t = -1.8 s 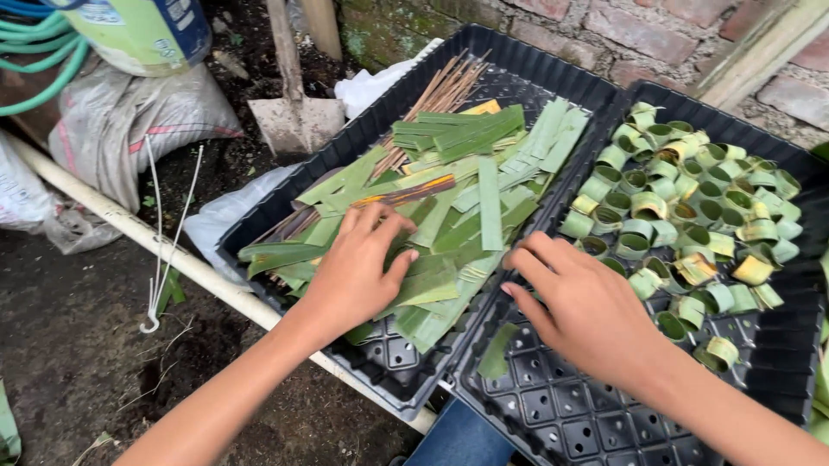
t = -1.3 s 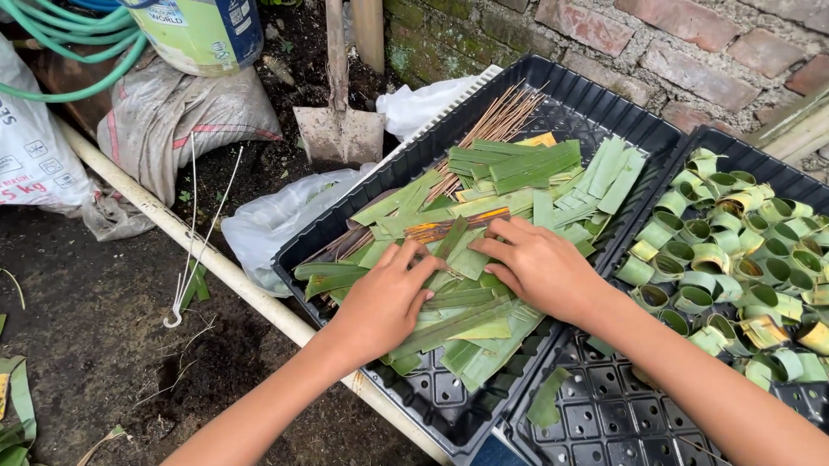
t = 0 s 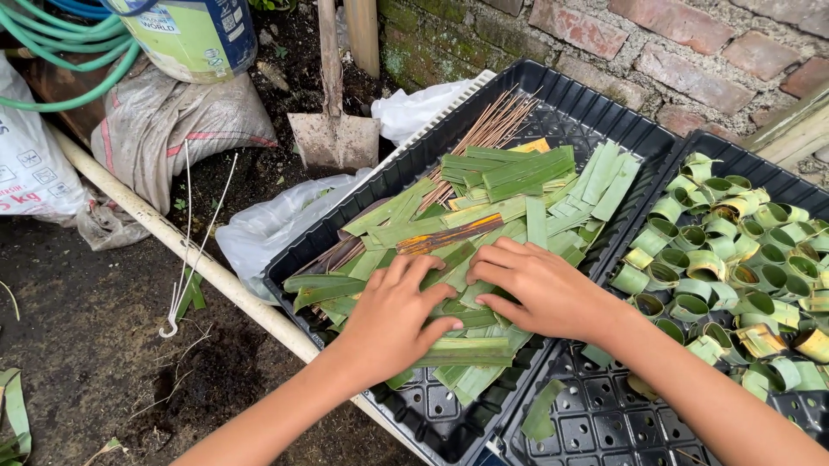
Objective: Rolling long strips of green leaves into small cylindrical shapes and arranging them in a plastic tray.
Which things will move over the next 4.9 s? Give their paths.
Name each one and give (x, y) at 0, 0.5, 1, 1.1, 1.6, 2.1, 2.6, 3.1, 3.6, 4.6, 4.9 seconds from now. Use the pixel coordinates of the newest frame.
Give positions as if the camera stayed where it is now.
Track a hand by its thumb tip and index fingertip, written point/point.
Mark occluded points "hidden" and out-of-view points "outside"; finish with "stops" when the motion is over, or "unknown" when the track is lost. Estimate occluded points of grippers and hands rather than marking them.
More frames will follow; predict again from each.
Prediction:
green leaf strip: (451, 263) (469, 275) (563, 276) (587, 285) (779, 427) (797, 457) (794, 457) (774, 428) (800, 425) (752, 388) (743, 388)
thin wooden stick: hidden hidden outside outside outside outside outside outside outside (685, 460) (686, 465)
left hand: (459, 325)/(450, 295) (474, 310)/(456, 293) (496, 295)/(495, 311) (532, 308)/(536, 308) (750, 427)/(756, 434) (769, 434)/(772, 439) (744, 404)/(778, 406) (724, 410)/(782, 408) (765, 412)/(781, 398) (734, 398)/(737, 391) (728, 402)/(724, 384)
right hand: (477, 301)/(478, 287) (483, 296)/(486, 295) (615, 265)/(606, 257) (640, 276)/(638, 265) outside outside outside (771, 462)/(793, 456) (779, 436)/(783, 443) outside outside

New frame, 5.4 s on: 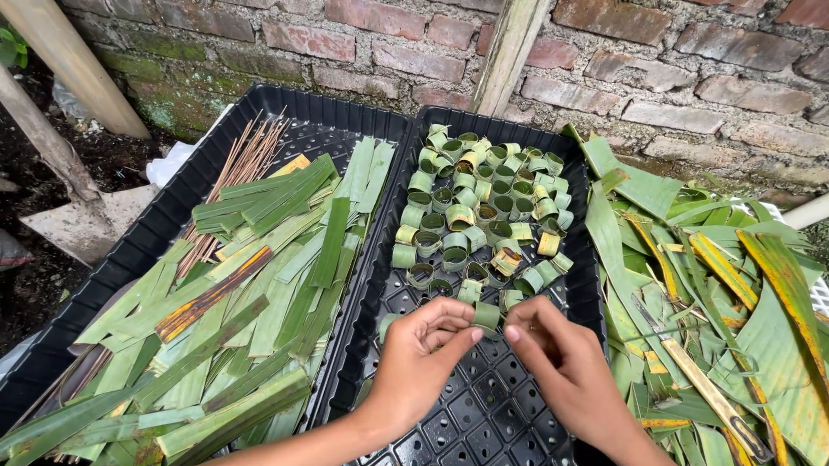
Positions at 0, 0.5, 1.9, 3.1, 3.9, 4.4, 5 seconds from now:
thin wooden stick: (501, 331) hidden hidden hidden hidden (489, 351) (500, 390)
left hand: (483, 334)/(482, 321) (479, 338)/(485, 325) (477, 341)/(480, 336) (481, 337)/(493, 327) (490, 349)/(499, 347) (481, 326)/(478, 331) (487, 330)/(486, 336)
right hand: (508, 332)/(510, 342) (490, 335)/(508, 349) (495, 339)/(507, 362) (508, 345)/(503, 356) (500, 348)/(515, 374) (495, 368)/(521, 389) (485, 355)/(489, 384)

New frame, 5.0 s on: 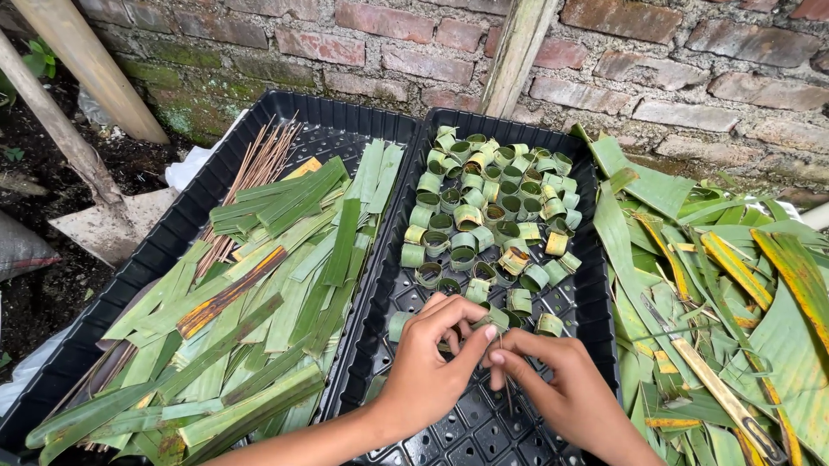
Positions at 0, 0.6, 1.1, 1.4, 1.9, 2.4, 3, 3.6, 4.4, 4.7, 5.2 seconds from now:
green leaf strip: (494, 321) (484, 338) (494, 344) stops
green leaf strip: hidden hidden hidden hidden hidden hidden (271, 336) (345, 306) (404, 320) (423, 326) (545, 407)
green leaf strip: hidden hidden hidden hidden hidden hidden hidden hidden (261, 353) (274, 308) (274, 308)
thin wooden stick: (506, 388) (509, 378) (522, 397) hidden hidden hidden hidden hidden hidden hidden hidden
left hand: (493, 329)/(492, 335) (480, 347)/(485, 330) (428, 378)/(480, 349) (381, 433)/(394, 415) outside/(301, 451) (201, 405)/(190, 362) (210, 408)/(202, 365) (314, 403)/(348, 346) (262, 354)/(266, 342) (430, 377)/(421, 342) (539, 411)/(528, 431)
right hand: (492, 354)/(495, 382) (514, 391)/(538, 401) (533, 416)/(549, 409) (497, 424)/(498, 410) (405, 382)/(404, 369) (278, 359)/(252, 309) (303, 317)/(309, 315) (428, 293)/(428, 300) (440, 360)/(448, 379) (455, 374)/(458, 392) (567, 351)/(560, 340)

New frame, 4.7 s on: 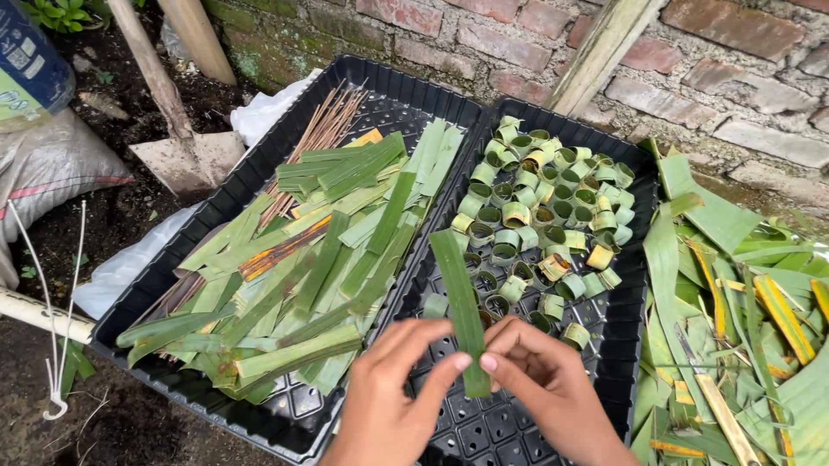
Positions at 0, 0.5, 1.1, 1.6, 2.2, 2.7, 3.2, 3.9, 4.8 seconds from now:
green leaf strip: (461, 311) (556, 404) (555, 408) (550, 398) (568, 367) (585, 326) (610, 305) (575, 312) (538, 316)
left hand: (462, 357)/(457, 324) (549, 405)/(535, 420) (558, 400)/(559, 412) (536, 382)/(549, 383) (558, 360)/(571, 349) (571, 328)/(587, 312) (591, 320)/(597, 304) (569, 327)/(571, 310) (534, 322)/(535, 318)
right hand: (482, 359)/(481, 374) (590, 360)/(586, 349) (574, 379)/(581, 386) (567, 404)/(565, 373) (582, 387)/(577, 351) (595, 351)/(607, 341) (609, 321)/(604, 327) (577, 328)/(576, 335) (544, 391)/(543, 402)

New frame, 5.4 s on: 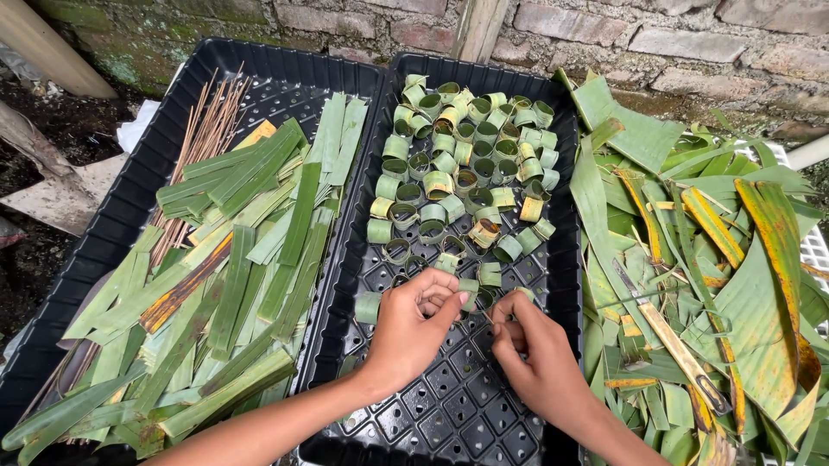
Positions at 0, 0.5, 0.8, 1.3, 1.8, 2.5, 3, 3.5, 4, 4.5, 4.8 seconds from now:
green leaf strip: (466, 294) (473, 295) (481, 293) (484, 294) (487, 296) (478, 296) (480, 287) (483, 282) (478, 276) (482, 285) (479, 284)
thin wooden stick: (490, 320) (479, 314) hidden hidden hidden (491, 308) (490, 299) (486, 303) (478, 311) (483, 313) (487, 314)
left hand: (465, 298)/(466, 296) (472, 306)/(471, 298) (474, 318)/(476, 305) (471, 320)/(479, 312) (472, 321)/(481, 313) (474, 291)/(487, 296) (472, 295)/(484, 291) (474, 301)/(483, 300) (467, 286)/(460, 293) (472, 302)/(471, 305) (477, 293)/(476, 295)
right hand: (499, 333)/(500, 335) (484, 310)/(493, 324) (490, 312)/(492, 323) (491, 313)/(492, 325) (495, 316)/(494, 322) (494, 307)/(497, 320) (494, 300)/(496, 311) (491, 303)/(495, 313) (478, 329)/(487, 340) (498, 331)/(486, 357) (490, 325)/(484, 350)

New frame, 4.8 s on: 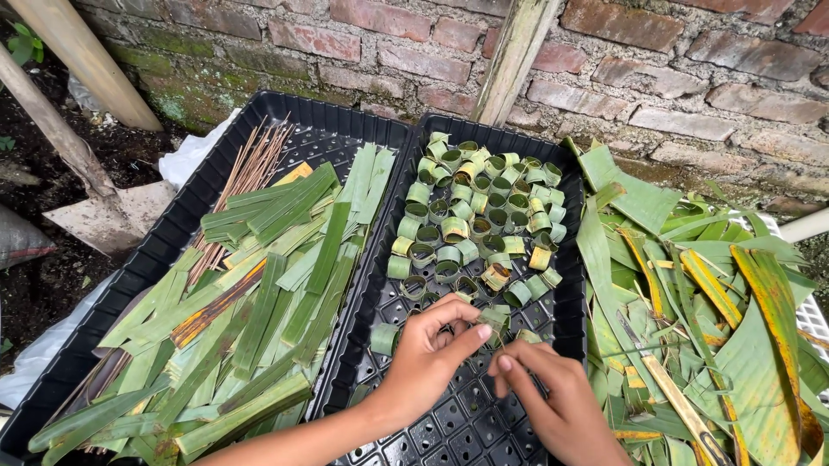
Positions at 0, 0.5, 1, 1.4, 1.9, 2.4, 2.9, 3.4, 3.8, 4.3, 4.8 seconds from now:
green leaf strip: (492, 322) (488, 330) (433, 340) (451, 363) hidden hidden hidden hidden hidden hidden hidden
green leaf strip: (259, 315) (259, 315) (259, 315) (259, 315) (259, 315) (265, 309) (274, 325) (423, 341) (498, 372) (512, 372) (490, 360)
thin wooden stick: (500, 349) (505, 374) hidden hidden hidden hidden hidden hidden hidden hidden hidden
left hand: (491, 329)/(490, 332) (486, 336)/(484, 340) (420, 398)/(444, 373) (341, 366)/(358, 340) (256, 361)/(239, 338) (258, 361)/(244, 355) (284, 345)/(290, 337) (421, 340)/(418, 351) (492, 363)/(497, 360) (501, 363)/(505, 365) (482, 353)/(490, 349)
right hand: (503, 360)/(496, 385) (517, 348)/(505, 373) (477, 390)/(503, 400) (463, 382)/(480, 389) (287, 296)/(284, 272) (284, 276)/(290, 271) (278, 311)/(273, 311) (446, 361)/(429, 343) (519, 371)/(516, 345) (516, 383)/(519, 361) (484, 405)/(511, 357)

